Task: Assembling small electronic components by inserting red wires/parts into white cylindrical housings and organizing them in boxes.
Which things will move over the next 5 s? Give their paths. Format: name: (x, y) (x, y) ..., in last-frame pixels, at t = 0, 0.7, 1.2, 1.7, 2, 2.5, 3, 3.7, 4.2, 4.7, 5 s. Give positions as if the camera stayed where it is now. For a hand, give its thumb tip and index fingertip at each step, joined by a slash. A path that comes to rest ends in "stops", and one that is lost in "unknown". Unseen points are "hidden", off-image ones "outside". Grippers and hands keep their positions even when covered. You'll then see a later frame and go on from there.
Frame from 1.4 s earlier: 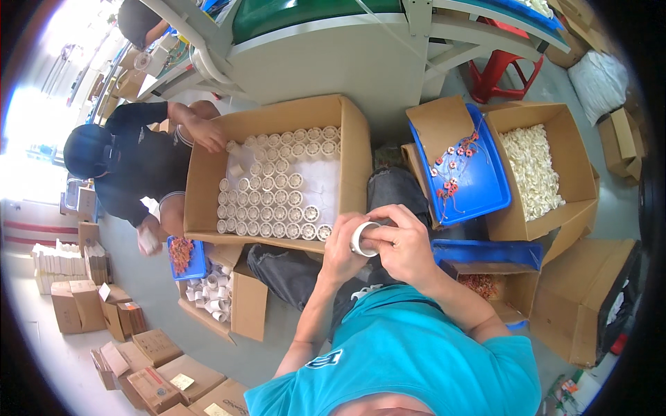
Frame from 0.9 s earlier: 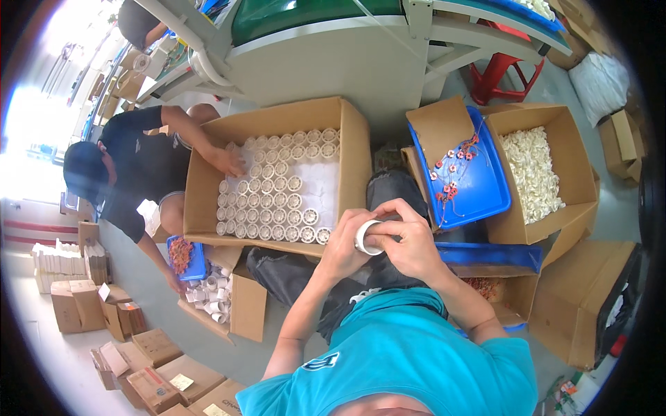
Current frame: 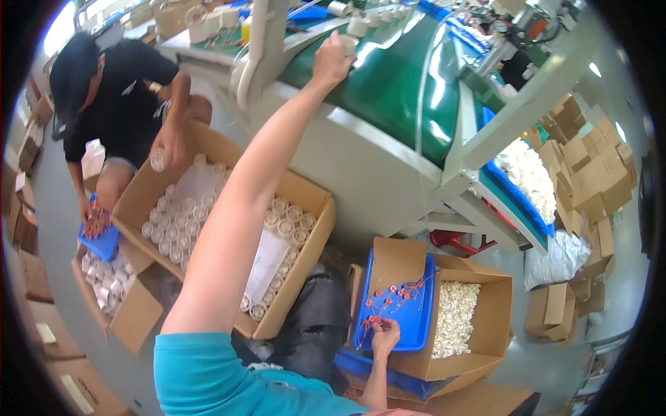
white cylindrical housing: hidden hidden (271, 206) (311, 311) (295, 340) (281, 318) (291, 322) (302, 333) stops
red coil with wires: (377, 322) (383, 320) (410, 323) (350, 322) (326, 336) (364, 337) (335, 348) hidden hidden hidden hidden
left hand: (360, 59)/(340, 34) (271, 224)/(274, 208) (276, 220)/(278, 208) (319, 333)/(320, 300) (304, 364)/(307, 340) (299, 328)/(288, 305) (305, 321)/(296, 306) (310, 330)/(309, 319) (312, 336)/(313, 321) (312, 340)/(314, 325) (307, 339)/(314, 325)
right hand: (376, 324)/(383, 321) (385, 322)/(388, 321) (400, 322)/(408, 319) (361, 327)/(362, 317) (329, 339)/(326, 329) (360, 344)/(369, 334) (332, 354)/(339, 345) (308, 345)/(312, 336) (305, 344)/(308, 336) stops

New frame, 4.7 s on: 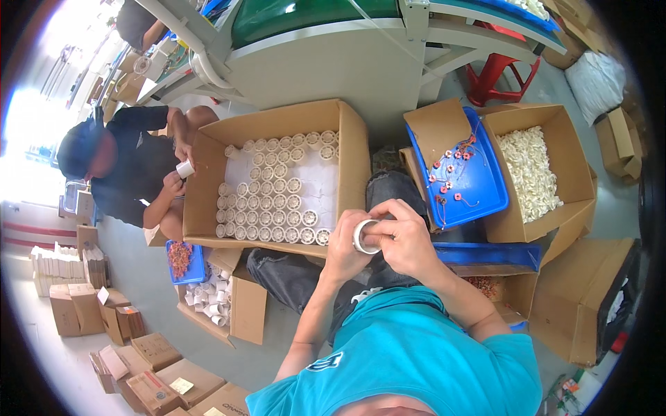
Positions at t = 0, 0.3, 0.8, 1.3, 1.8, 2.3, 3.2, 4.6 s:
white cylindrical housing: (366, 236) (367, 237) (367, 237) (366, 236) (286, 71) (248, 13) outside hidden
white cylindrical housing: (327, 153) (327, 153) (327, 153) (327, 153) (327, 153) (327, 153) hidden (374, 262)
red coil with wires: hidden hidden hidden hidden hidden (445, 201) (478, 207) (395, 231)
left hand: (380, 235)/(368, 216) (377, 238)/(369, 217) (374, 237)/(369, 215) (375, 236)/(369, 215) (307, 76)/(274, 54) (255, 9)/(229, 5) (336, 157)/(331, 144) (383, 280)/(382, 254)
right hand: (370, 239)/(366, 229) (371, 241)/(367, 233) (370, 239)/(366, 230) (369, 237)/(365, 229) (439, 188)/(439, 177) (443, 207)/(445, 197) (476, 192)/(477, 188) (401, 229)/(392, 226)

